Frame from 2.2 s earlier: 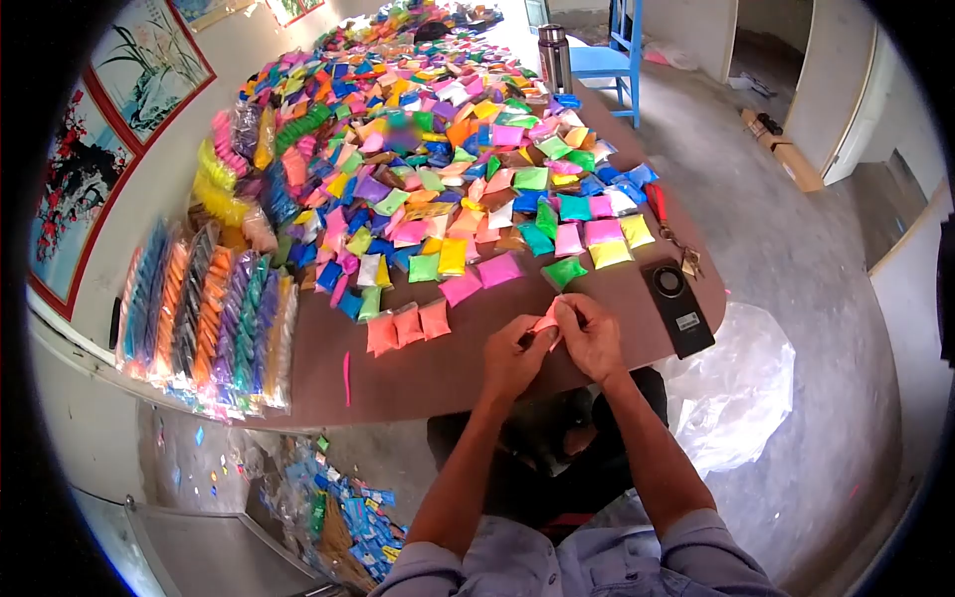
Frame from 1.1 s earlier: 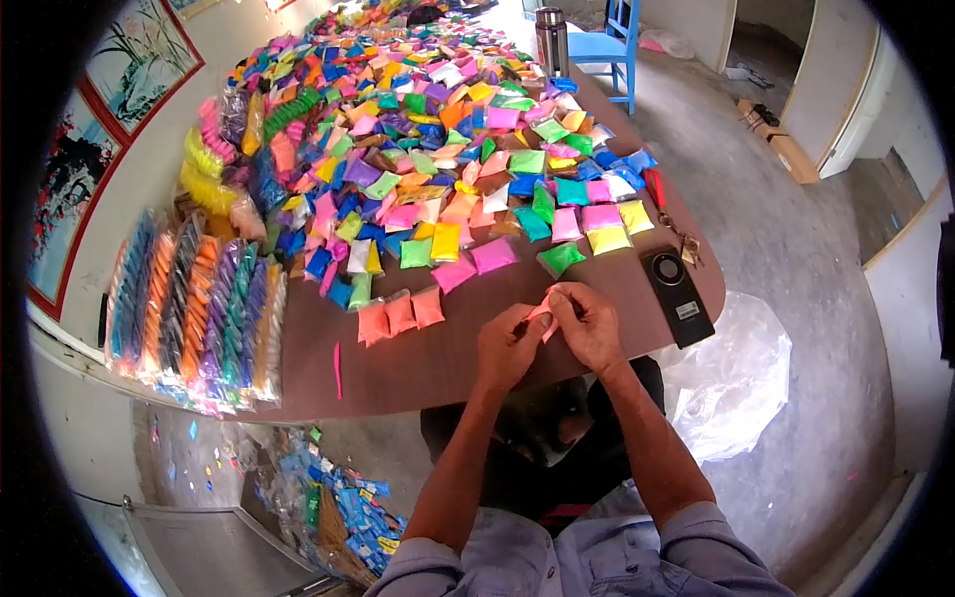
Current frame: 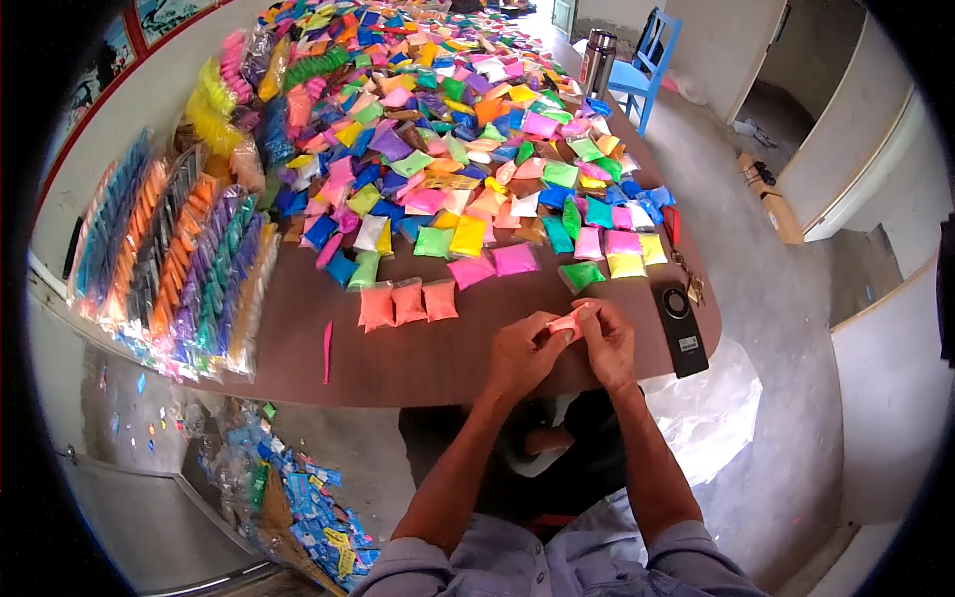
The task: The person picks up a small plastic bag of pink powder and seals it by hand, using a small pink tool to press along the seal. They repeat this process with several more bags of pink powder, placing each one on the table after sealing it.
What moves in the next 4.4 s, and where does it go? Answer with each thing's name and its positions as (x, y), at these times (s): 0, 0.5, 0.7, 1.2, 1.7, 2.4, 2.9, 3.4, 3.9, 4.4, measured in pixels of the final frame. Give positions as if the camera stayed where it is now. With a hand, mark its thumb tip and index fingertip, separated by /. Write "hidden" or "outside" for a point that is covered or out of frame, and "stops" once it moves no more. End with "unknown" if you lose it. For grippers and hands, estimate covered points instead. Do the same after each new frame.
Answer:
small bag of pink powder: (566, 324) (569, 325) (565, 329) (565, 333) (565, 336) (419, 415) (488, 455) (470, 482) (491, 427) (495, 339)
left hand: (569, 335)/(560, 323) (568, 331)/(558, 325) (563, 330)/(555, 324) (563, 331)/(555, 329) (558, 337)/(551, 333) (416, 428)/(414, 417) (491, 490)/(455, 465) (461, 493)/(451, 480) (487, 436)/(480, 425) (499, 348)/(493, 343)
right hand: (581, 310)/(576, 310) (585, 310)/(578, 315) (580, 310)/(574, 314) (578, 312)/(573, 318) (587, 315)/(576, 321) (551, 369)/(542, 365) (508, 440)/(500, 448) (479, 475)/(467, 467) (509, 415)/(499, 403) (505, 333)/(500, 326)

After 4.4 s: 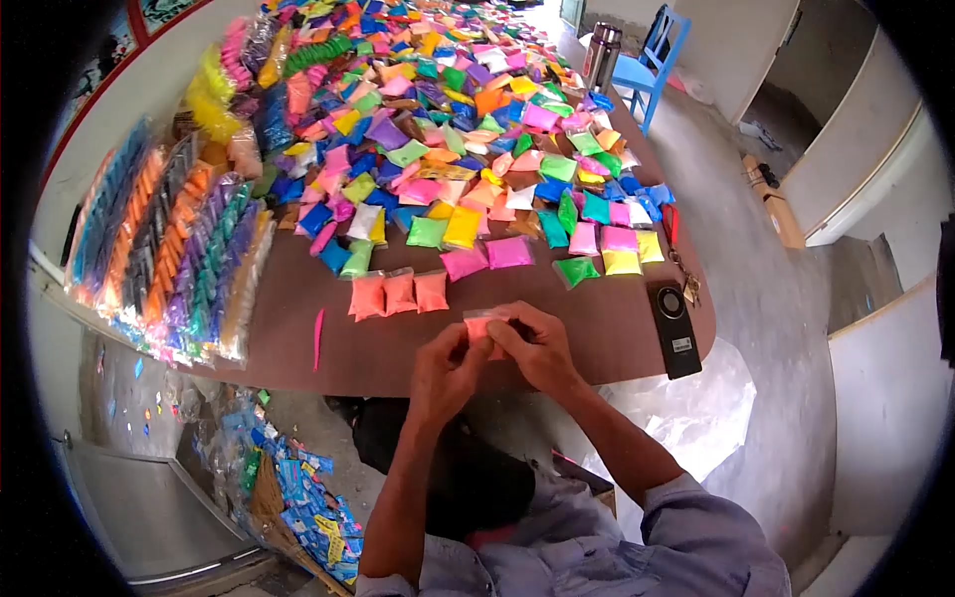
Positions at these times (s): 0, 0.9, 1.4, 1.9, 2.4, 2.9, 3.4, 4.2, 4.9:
left hand: (487, 342)/(482, 337) (485, 324)/(483, 326) (486, 331)/(483, 325) (479, 328)/(478, 327) (486, 330)/(480, 322) (484, 327)/(482, 320) (483, 325)/(479, 316) (476, 327)/(477, 324) (408, 346)/(396, 333)
right hand: (494, 327)/(490, 320) (494, 317)/(494, 313) (493, 313)/(490, 308) (491, 319)/(491, 314) (493, 317)/(490, 306) (497, 312)/(497, 301) (497, 317)/(496, 303) (490, 327)/(488, 319) (494, 316)/(494, 297)

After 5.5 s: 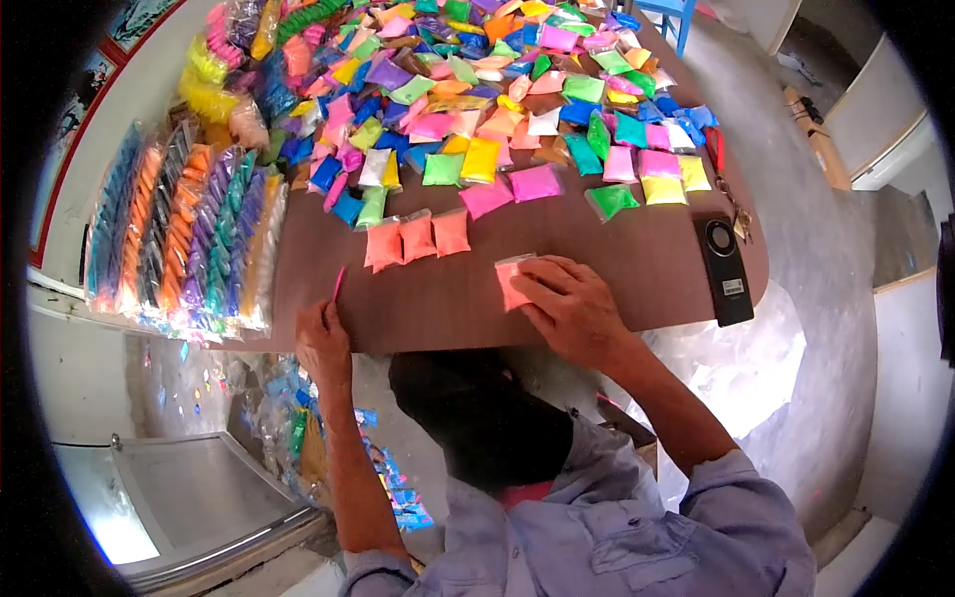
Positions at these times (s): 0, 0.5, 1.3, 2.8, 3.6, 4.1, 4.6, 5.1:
small bag of pink powder: (516, 282) (538, 282) (544, 285) (541, 284) (539, 285) (536, 287) stops
small pink plastic tool: (334, 296) (509, 292) (534, 272) (525, 287) (503, 277) (498, 298) (483, 301) (480, 308)
left hand: (329, 305)/(324, 304) (496, 304)/(491, 300) (527, 273)/(518, 273) (517, 293)/(510, 292) (497, 282)/(489, 285) (493, 305)/(484, 309) (477, 309)/(471, 313) (478, 318)/(471, 322)
right hand: (528, 307)/(518, 282) (568, 309)/(547, 288) (564, 312)/(547, 288) (554, 308)/(550, 288) (556, 306)/(554, 289) (549, 300)/(551, 283) stops

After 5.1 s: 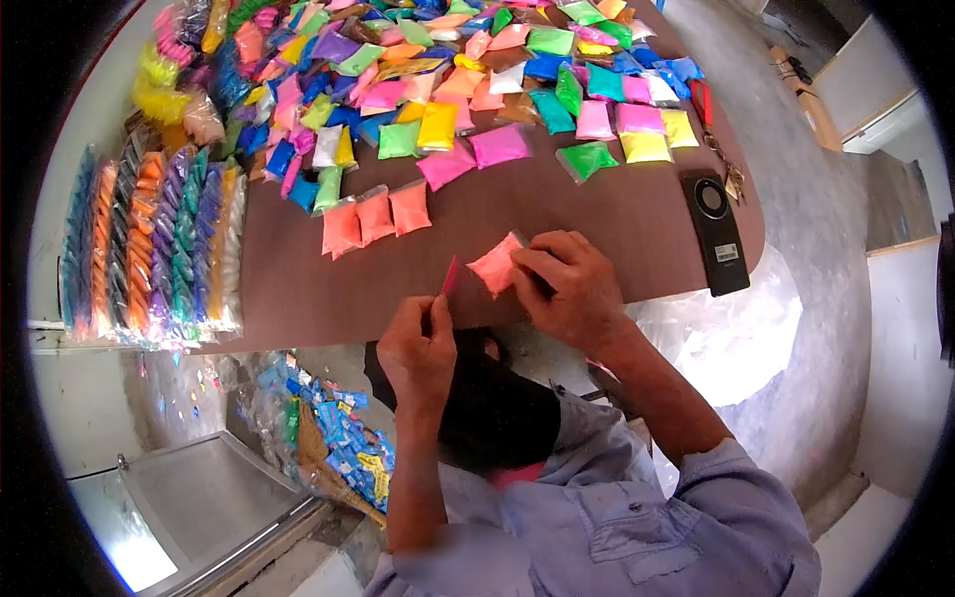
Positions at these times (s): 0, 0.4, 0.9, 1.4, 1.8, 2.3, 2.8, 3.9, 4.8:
small pink plastic tool: (445, 290) (444, 292) (492, 284) (483, 255) (499, 245) (487, 277) (488, 275) (474, 274) (484, 283)
left hand: (442, 301)/(436, 306) (438, 306)/(433, 313) (483, 299)/(478, 304) (470, 270)/(463, 276) (495, 256)/(483, 260) (481, 285)/(472, 291) (482, 284)/(473, 290) (471, 286)/(463, 293) (477, 293)/(470, 301)
right hand: (520, 273)/(523, 257) (521, 277)/(518, 252) (526, 269)/(529, 249) (535, 261)/(545, 251) (534, 267)/(545, 256) (536, 266)/(547, 255) (537, 264)/(533, 249) (526, 279)/(524, 251) (526, 271)/(541, 261)

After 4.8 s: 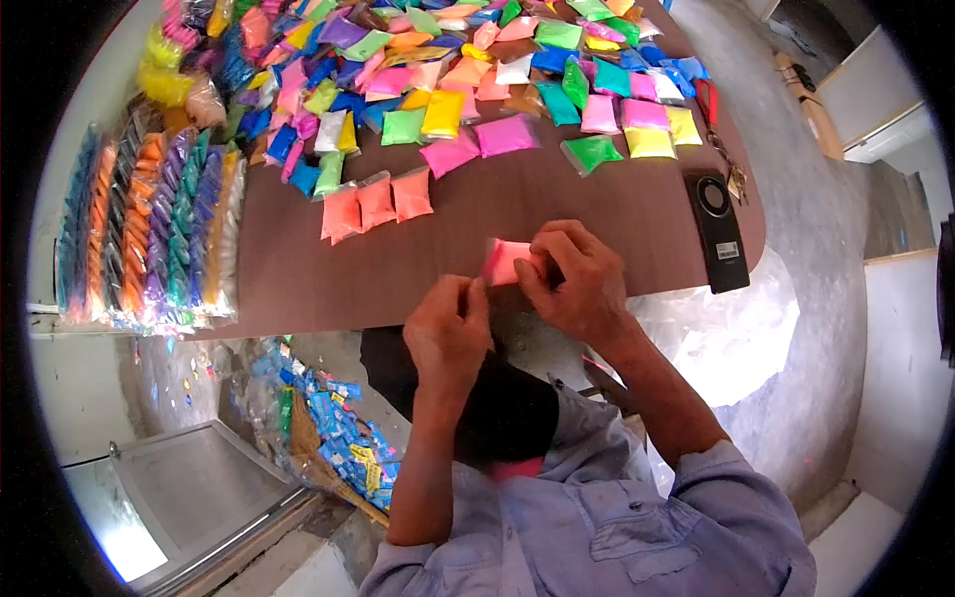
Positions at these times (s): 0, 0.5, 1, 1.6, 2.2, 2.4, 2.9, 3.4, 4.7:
small bag of pink powder: (510, 263) (507, 257) (508, 256) (507, 254) (512, 252) (512, 255) (511, 257) (510, 264) (369, 199)
small pink plastic tool: (485, 272) (480, 271) (476, 271) (476, 250) (501, 259) (499, 259) (315, 288) (260, 260) (255, 259)
left hand: (478, 282)/(470, 289) (473, 283)/(465, 290) (473, 285)/(464, 290) (471, 257)/(464, 262) (495, 265)/(486, 272) (495, 266)/(484, 271) (328, 298)/(330, 305) (273, 263)/(276, 271) (272, 263)/(274, 269)
right hand: (529, 261)/(544, 251) (528, 260)/(542, 253) (524, 261)/(541, 255) (523, 263)/(538, 255) (522, 262)/(538, 254) (525, 259)/(541, 253) (525, 252)/(535, 241) (509, 268)/(520, 257) (361, 197)/(366, 185)

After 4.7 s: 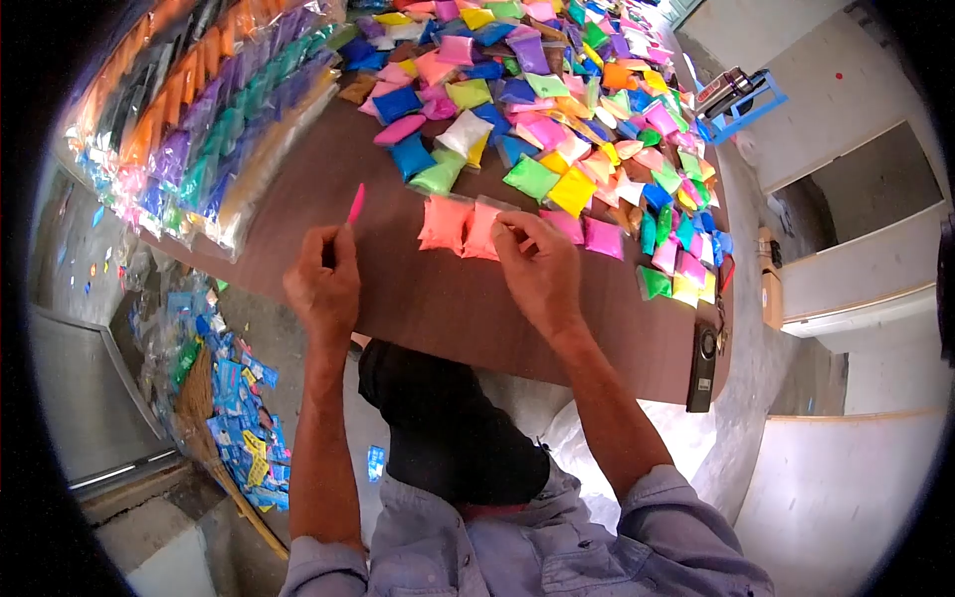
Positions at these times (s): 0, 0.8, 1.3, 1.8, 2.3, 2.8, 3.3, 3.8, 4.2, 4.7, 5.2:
small pink plastic tool: (352, 218) (350, 219) (348, 220) (348, 220) (350, 221) (349, 230) (341, 234) (375, 246) stops
small bag of pink powder: (607, 191) (607, 191) (607, 191) (625, 196) (662, 296) (643, 327) (644, 328) (631, 325) (606, 328) (613, 340) (614, 347)
left hand: (345, 228)/(340, 234) (341, 229)/(336, 235) (344, 229)/(337, 237) (343, 227)/(337, 239) (350, 229)/(340, 240) (353, 236)/(343, 241) (329, 247)/(317, 242) (584, 347)/(578, 325) (595, 334)/(590, 335) (617, 362)/(602, 353) (620, 372)/(597, 365)
right hand: (500, 228)/(503, 219) (564, 213)/(570, 203) (619, 208)/(624, 196) (635, 207)/(634, 197) (677, 315)/(670, 295) (653, 332)/(644, 321) (658, 335)/(643, 326) (631, 340)/(637, 324) (619, 343)/(624, 327) (629, 342)/(624, 339) (628, 341)/(622, 345)

